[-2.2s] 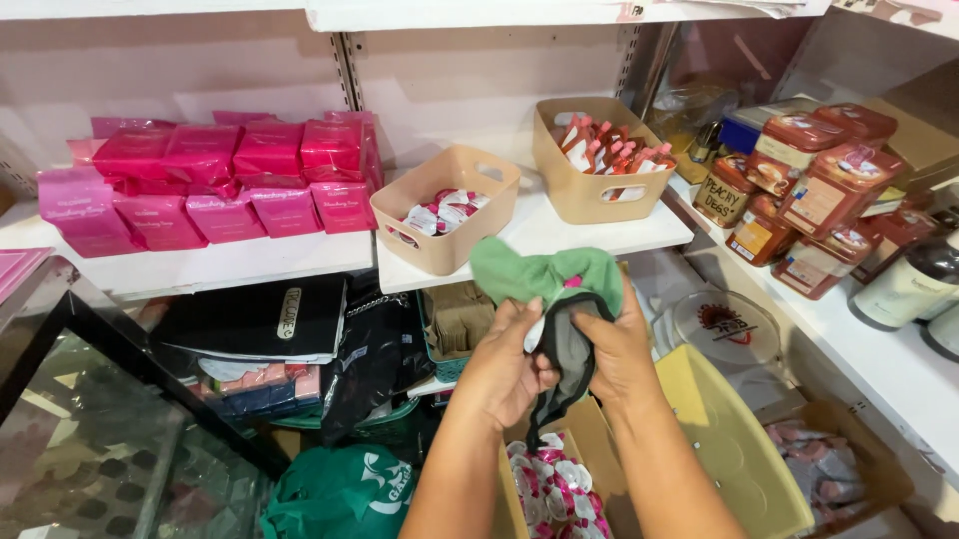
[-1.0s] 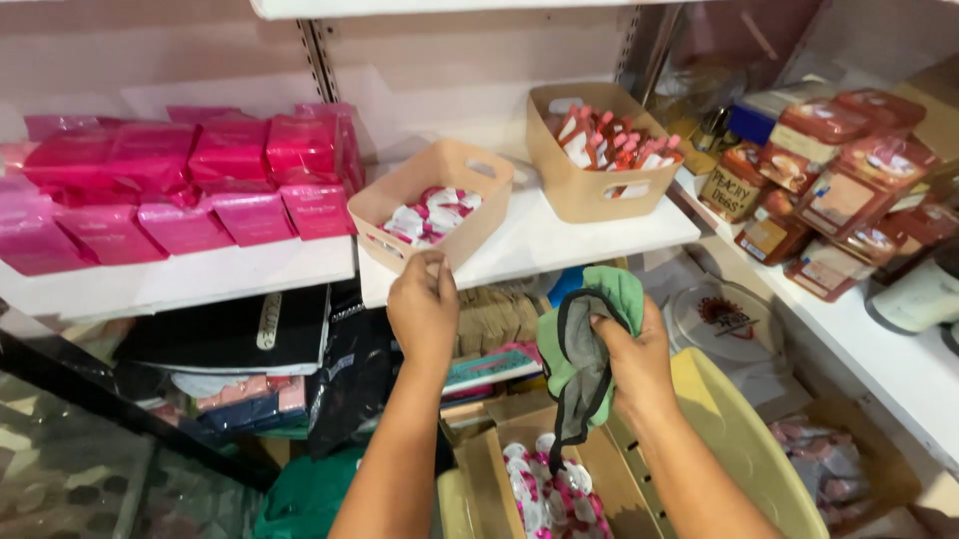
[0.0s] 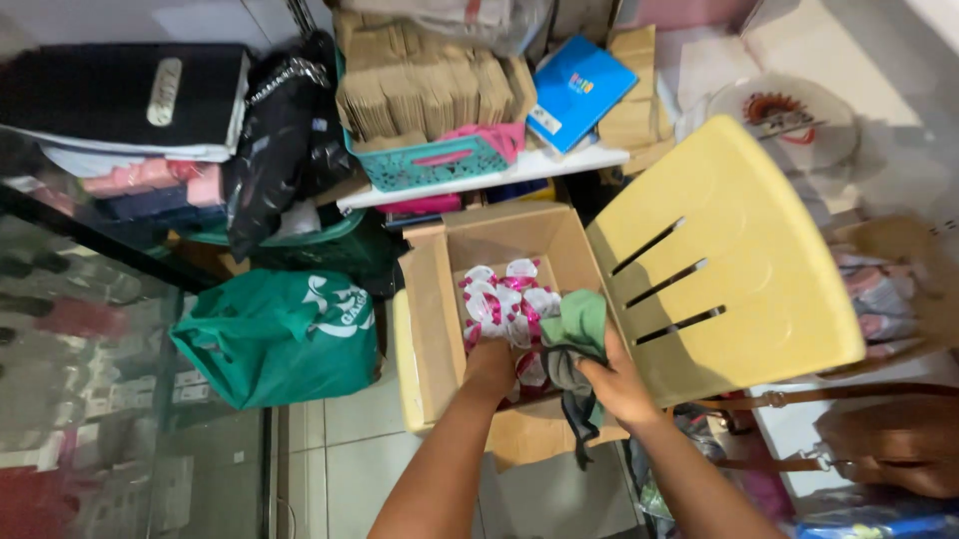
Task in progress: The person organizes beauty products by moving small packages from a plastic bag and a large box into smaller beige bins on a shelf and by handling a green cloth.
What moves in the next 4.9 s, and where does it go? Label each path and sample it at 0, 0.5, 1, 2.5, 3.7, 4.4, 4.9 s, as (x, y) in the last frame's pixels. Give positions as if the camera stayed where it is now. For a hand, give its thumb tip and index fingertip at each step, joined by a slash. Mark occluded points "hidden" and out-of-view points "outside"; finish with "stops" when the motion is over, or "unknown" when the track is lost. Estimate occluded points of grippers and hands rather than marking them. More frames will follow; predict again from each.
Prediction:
green and grey cloth: (577, 355) (582, 361) (591, 361) (530, 259) (535, 130) (492, 98) (427, 68)
small pink and white sachet: hidden hidden hidden (478, 265) (367, 43) (420, 52) (364, 23)
left hand: (520, 369)/(517, 349) (519, 369)/(514, 351) (522, 333)/(519, 320) (484, 196)/(515, 215) (343, 5)/outside outside outside
right hand: (581, 361)/(592, 311) (585, 376)/(595, 323) (598, 367)/(610, 325) (524, 214)/(525, 179) (560, 89)/(588, 10) (509, 39)/outside (441, 36)/outside

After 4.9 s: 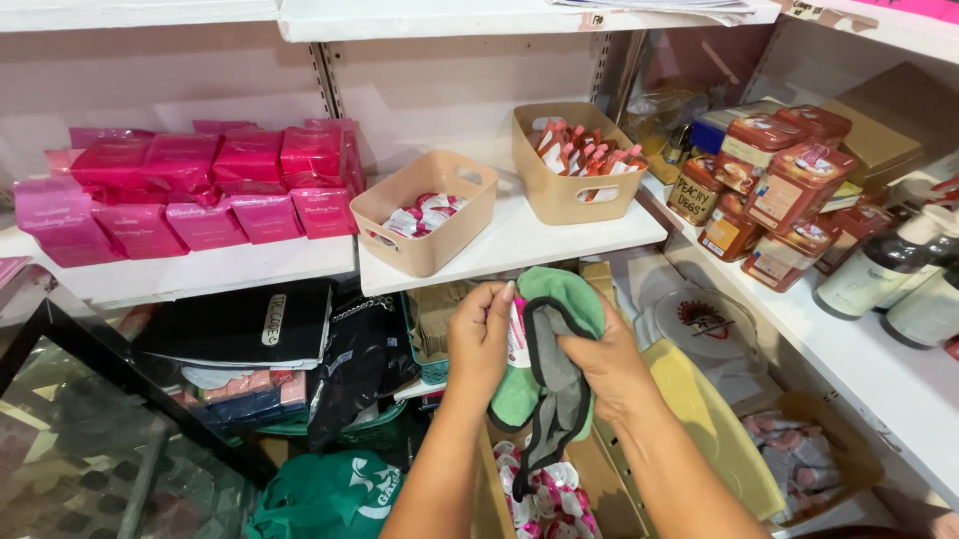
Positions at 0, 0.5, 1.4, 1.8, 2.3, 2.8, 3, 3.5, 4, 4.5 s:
green and grey cloth: (550, 349) (538, 344) (530, 319) (557, 361) (611, 454) (603, 483) stops
small pink and white sachet: (518, 329) (490, 303) (417, 196) hidden hidden hidden hidden hidden hidden hidden
small pink and white sachet: hidden hidden hidden hidden hidden hidden hidden hidden (558, 466) (582, 466)
left hand: (508, 290)/(513, 295) (464, 276)/(478, 286) (419, 205)/(391, 200) (444, 288)/(436, 279) (519, 430)/(514, 416) (538, 487)/(533, 474) (532, 492)/(523, 478) (532, 480)/(522, 473) (554, 465)/(534, 464) (581, 460)/(579, 444)
right hand: (558, 337)/(553, 286) (544, 336)/(545, 293) (538, 313)/(546, 281) (567, 341)/(576, 320) (614, 456)/(620, 428) (603, 500)/(611, 457) (599, 489)/(612, 452) (605, 486)/(614, 453) (616, 478)/(621, 455) (610, 476)/(603, 451)

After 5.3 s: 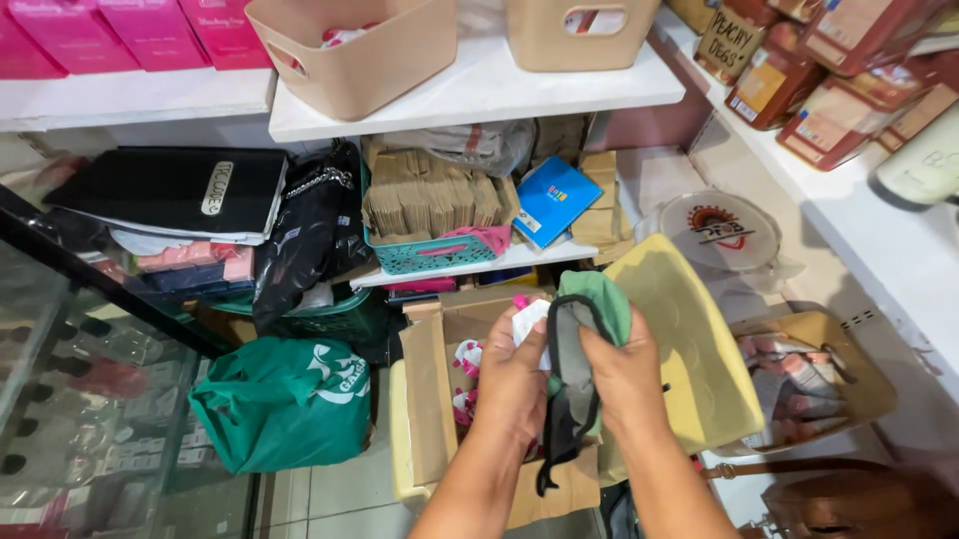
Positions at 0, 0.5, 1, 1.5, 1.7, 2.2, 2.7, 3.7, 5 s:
green and grey cloth: (581, 344) (599, 349) (629, 331) (569, 279) (553, 251) (453, 144) (396, 96) (439, 108) (551, 388)
small pink and white sachet: (530, 323) (545, 339) (574, 313) (522, 329) (502, 261) (382, 97) (367, 66) (349, 27) hidden
left hand: (542, 319)/(538, 299) (558, 333)/(539, 316) (589, 336)/(545, 282) (521, 295)/(519, 247) (501, 251)/(496, 210) (388, 114)/(355, 85) (378, 102)/(398, 92) (358, 39)/(360, 21) (485, 376)/(488, 364)
right hand: (578, 324)/(585, 292) (608, 322)/(607, 297) (632, 300)/(655, 255) (560, 270)/(569, 212) (561, 202)/(569, 157) (446, 134)/(467, 80) (392, 113)/(406, 29) (466, 69)/(481, 45) (560, 384)/(566, 349)

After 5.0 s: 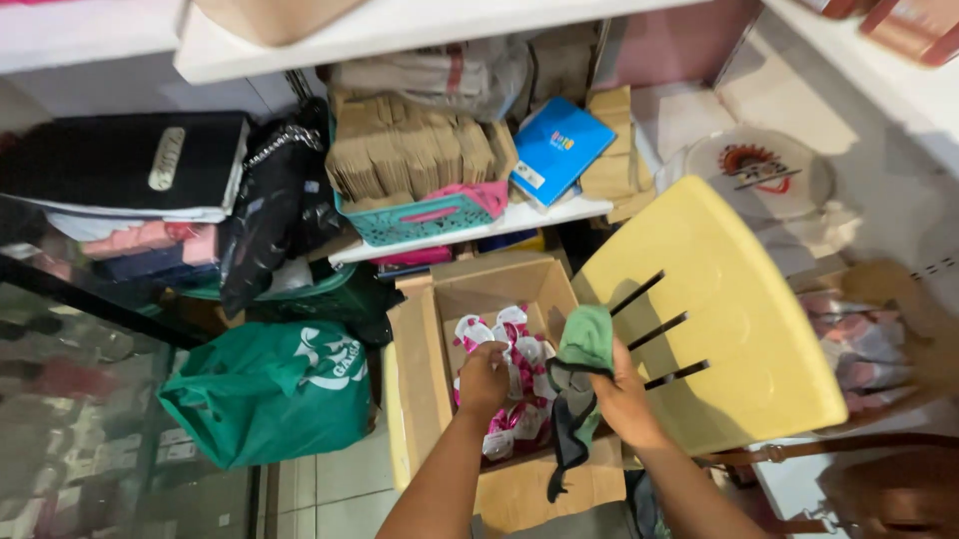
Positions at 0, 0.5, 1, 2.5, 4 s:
green and grey cloth: (580, 374) (573, 361) (589, 371) (613, 305) (864, 497)
left hand: (499, 360)/(501, 345) (505, 359)/(506, 339) (512, 349)/(506, 332) (553, 375)/(566, 279) outside
right hand: (590, 369)/(596, 327) (581, 390)/(595, 338) (588, 398)/(611, 347) (608, 342)/(630, 252) (900, 474)/outside

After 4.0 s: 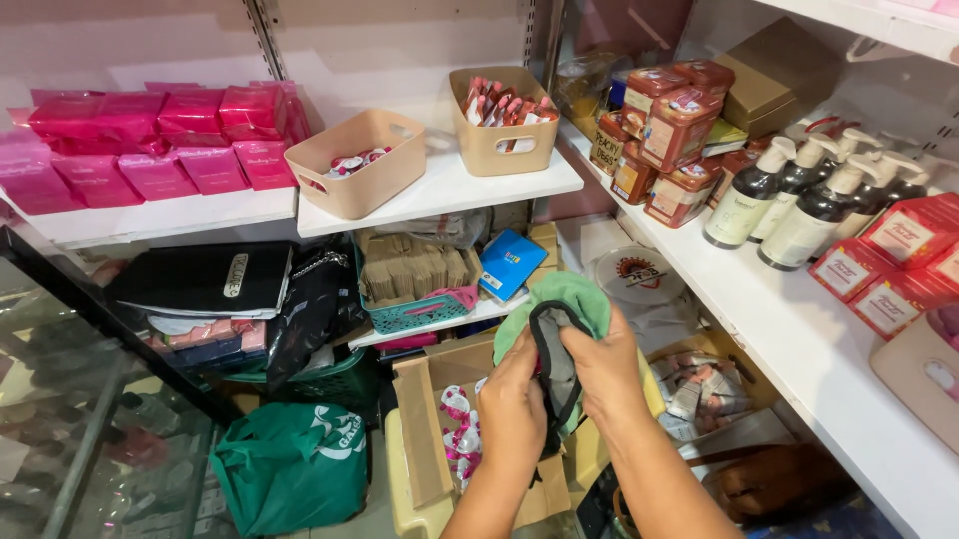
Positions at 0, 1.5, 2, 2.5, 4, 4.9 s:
green and grey cloth: (557, 337) (404, 219) (381, 206) (417, 220) (565, 403) (554, 443)
small pink and white sachet: hidden (380, 194) (359, 180) (357, 141) hidden hidden
left hand: (522, 375)/(537, 328) (367, 187)/(378, 197) (333, 172)/(352, 177) (343, 127)/(328, 125) (510, 404)/(509, 397) (491, 455)/(486, 447)
right hand: (562, 328)/(569, 291) (395, 218)/(398, 177) (372, 213)/(383, 170) (431, 203)/(449, 175) (555, 418)/(560, 396) (558, 460)/(562, 443)

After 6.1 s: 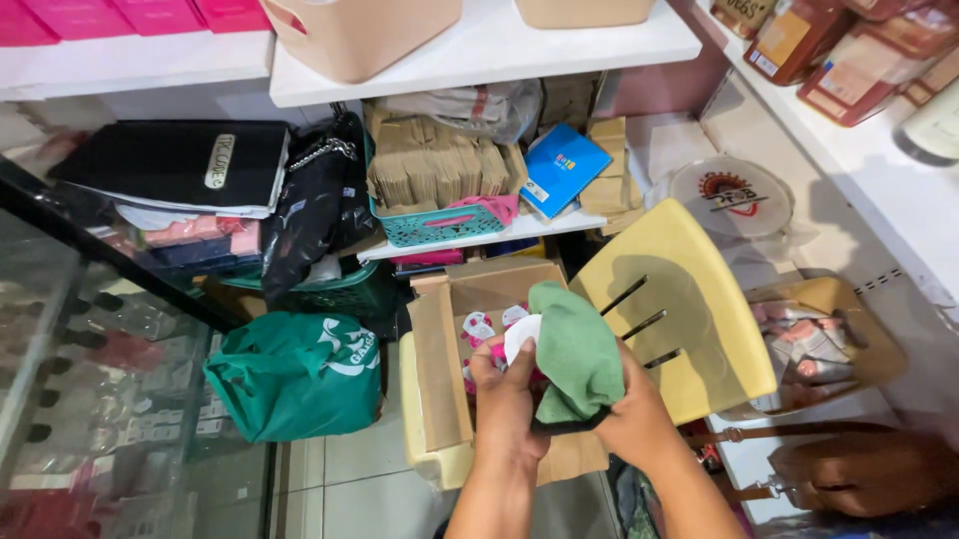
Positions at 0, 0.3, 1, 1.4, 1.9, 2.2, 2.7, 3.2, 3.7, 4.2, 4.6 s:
green and grey cloth: (575, 356) (615, 346) (637, 325) (659, 335) (675, 329) (686, 264) (527, 153) (449, 70) (466, 92) (519, 162) (586, 237)
small pink and white sachet: (520, 343) (554, 341) (560, 320) (575, 332) (600, 294) (611, 266) (466, 86) (399, 34) outside hidden hidden
left hand: (527, 346)/(508, 336) (548, 339)/(529, 335) (580, 326)/(547, 301) (565, 323)/(561, 310) (589, 264)/(588, 254) (608, 254)/(593, 267) (456, 101)/(416, 86) (369, 46)/(407, 63) outside (341, 31)/outside (440, 189)/(436, 162)
right hand: (565, 399)/(583, 334) (600, 368)/(608, 318) (608, 360)/(618, 301) (629, 366)/(645, 306) (695, 332)/(706, 261) (688, 240)/(697, 175) (516, 185)/(531, 115) (449, 61)/(452, 4) (469, 54)/(487, 17) (535, 139)/(546, 117) (611, 243)/(612, 215)

